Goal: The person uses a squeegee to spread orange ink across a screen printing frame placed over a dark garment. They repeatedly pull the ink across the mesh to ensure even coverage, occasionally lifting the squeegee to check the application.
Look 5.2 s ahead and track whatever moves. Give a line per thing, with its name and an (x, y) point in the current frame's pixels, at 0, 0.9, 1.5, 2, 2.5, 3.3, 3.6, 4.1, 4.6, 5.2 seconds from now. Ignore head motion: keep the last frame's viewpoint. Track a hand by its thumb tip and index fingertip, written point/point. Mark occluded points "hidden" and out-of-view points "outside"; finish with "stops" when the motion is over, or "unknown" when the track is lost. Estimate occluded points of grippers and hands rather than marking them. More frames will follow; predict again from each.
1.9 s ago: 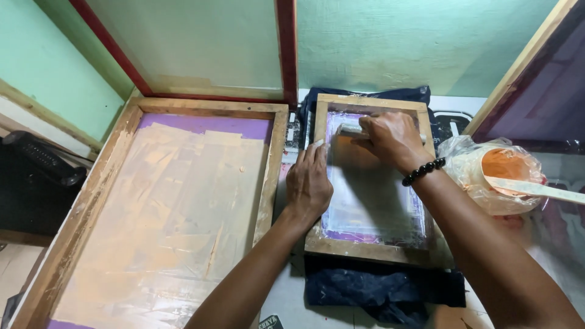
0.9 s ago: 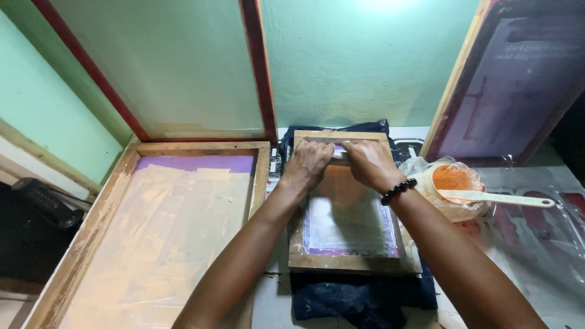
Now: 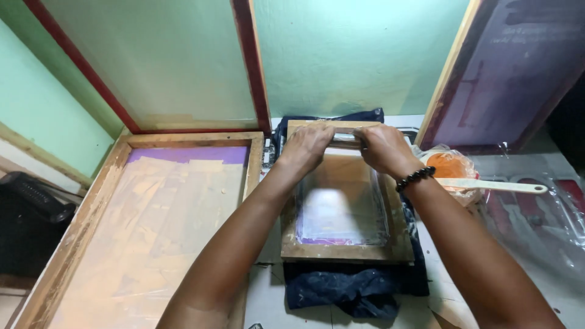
wooden squeegee with orange blade: (345, 143) (344, 185) (362, 207) (384, 163) (386, 173) (389, 177) (385, 177) (391, 176) (398, 173) (405, 170)
left hand: (319, 144)/(327, 140) (324, 196)/(330, 176) (297, 160)/(306, 155) (303, 175)/(302, 182) (296, 201)/(299, 206) (329, 219)/(312, 218) (334, 226)/(317, 220) (347, 228)/(326, 207) (357, 231)/(337, 198) (367, 232)/(348, 211)
right hand: (361, 151)/(361, 148) (358, 202)/(358, 180) (372, 215)/(377, 202) (386, 176)/(398, 167) (391, 184)/(399, 179) (394, 189)/(405, 186) (391, 190)/(400, 181) (395, 188)/(405, 181) (404, 187)/(416, 179) (409, 185)/(421, 178)

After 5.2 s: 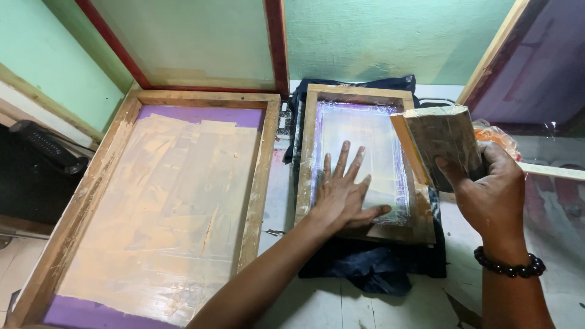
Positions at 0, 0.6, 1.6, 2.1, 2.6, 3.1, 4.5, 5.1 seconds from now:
wooden squeegee with orange blade: (439, 146) (443, 145) (460, 149) (460, 152) (468, 153) (472, 159) (433, 154) (358, 147)
left hand: (387, 210)/(366, 186) (390, 220)/(380, 199) (401, 178)/(394, 165) (400, 195)/(394, 169) (404, 192)/(396, 161) (392, 171)/(392, 131) (326, 161)/(323, 157) (323, 177)/(318, 165)
right hand: (442, 163)/(457, 156) (446, 162)/(463, 159) (464, 166)/(482, 159) (464, 168)/(482, 162) (473, 171)/(493, 172) (475, 176)/(495, 175) (439, 170)/(453, 161) (373, 156)/(362, 147)

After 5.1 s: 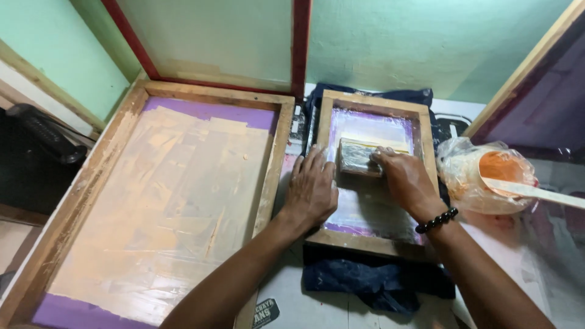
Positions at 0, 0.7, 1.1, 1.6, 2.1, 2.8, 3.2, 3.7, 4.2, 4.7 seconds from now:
wooden squeegee with orange blade: (370, 159) (369, 139) (374, 185) (427, 126) (383, 121) (378, 128) (379, 120) (383, 119) (372, 111) (364, 150)
left hand: (334, 188)/(330, 175) (327, 183)/(328, 169) (323, 187)/(326, 168) (328, 191)/(331, 163) (353, 128)/(374, 80) (322, 132)/(332, 103) (323, 129)/(326, 103) (317, 137)/(314, 104) (328, 136)/(318, 109) (322, 136)/(316, 108)
right hand: (385, 169)/(375, 159) (368, 141)/(375, 133) (379, 191)/(380, 182) (434, 140)/(439, 142) (395, 134)/(395, 117) (386, 134)/(386, 119) (383, 131)/(384, 113) (354, 98)/(344, 97) (392, 111)/(384, 109) (372, 154)/(374, 147)

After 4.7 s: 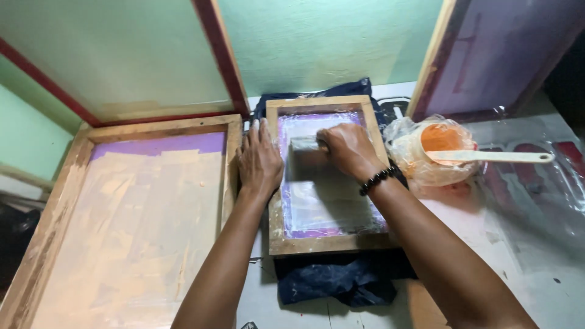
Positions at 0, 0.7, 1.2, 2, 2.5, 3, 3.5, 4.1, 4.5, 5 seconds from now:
wooden squeegee with orange blade: (318, 151) (329, 123) (332, 152) (322, 136) (337, 155) (324, 179) (316, 152) (323, 140) (329, 188) (331, 187)
left hand: (275, 146)/(263, 122) (271, 146)/(263, 124) (274, 146)/(264, 126) (275, 148)/(263, 125) (277, 147)/(265, 122) (275, 147)/(264, 124) (276, 150)/(266, 127) (275, 149)/(272, 126) (284, 143)/(289, 131) (301, 139)/(301, 137)
right hand: (326, 153)/(327, 146) (338, 132)/(342, 125) (343, 160)/(343, 155) (324, 141)/(326, 126) (337, 166)/(344, 153) (331, 184)/(332, 184) (320, 162)/(327, 153) (326, 144)/(329, 140) (336, 196)/(338, 190) (341, 198)/(337, 185)

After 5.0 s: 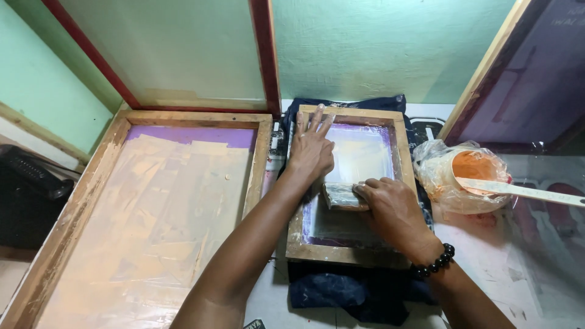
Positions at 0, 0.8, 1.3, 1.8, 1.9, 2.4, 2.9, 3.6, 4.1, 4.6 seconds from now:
wooden squeegee with orange blade: (353, 196) (355, 197) (357, 197) (356, 198) (358, 197) (355, 149) (354, 140) (360, 168) (364, 196) (370, 204)
left hand: (328, 145)/(327, 143) (334, 143)/(339, 138) (354, 155)/(364, 153) (354, 146)/(363, 144) (355, 150)/(367, 148) (298, 141)/(306, 123) (305, 147)/(313, 127) (324, 151)/(334, 141) (311, 158)/(344, 147) (358, 144)/(356, 146)
right hand: (362, 209)/(359, 195) (362, 210)/(361, 197) (363, 211)/(363, 198) (362, 212)/(360, 198) (365, 209)/(363, 197) (355, 159)/(355, 148) (360, 152)/(367, 142) (368, 180)/(370, 166) (373, 208)/(373, 187) (379, 217)/(378, 196)

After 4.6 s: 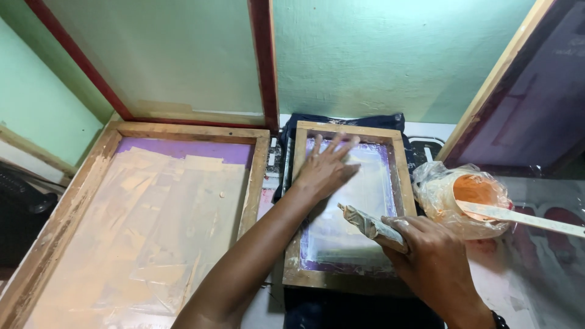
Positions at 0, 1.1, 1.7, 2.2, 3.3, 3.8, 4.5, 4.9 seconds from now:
wooden squeegee with orange blade: (375, 229) (353, 165) (360, 209) (351, 204) (352, 226) (354, 228) (355, 231) (350, 232)
left hand: (361, 165)/(357, 165) (308, 166)/(320, 142) (318, 166)/(336, 150) (308, 163)/(322, 139) (310, 196)/(319, 183) (322, 173)/(327, 164) (333, 188)/(347, 185) (355, 189)/(366, 186)
right hand: (384, 244)/(384, 221) (362, 175)/(368, 171) (369, 217)/(371, 216) (360, 212)/(362, 209) (365, 237)/(361, 225) (363, 242)/(361, 225) (363, 240)/(362, 232) (362, 250)/(361, 236)

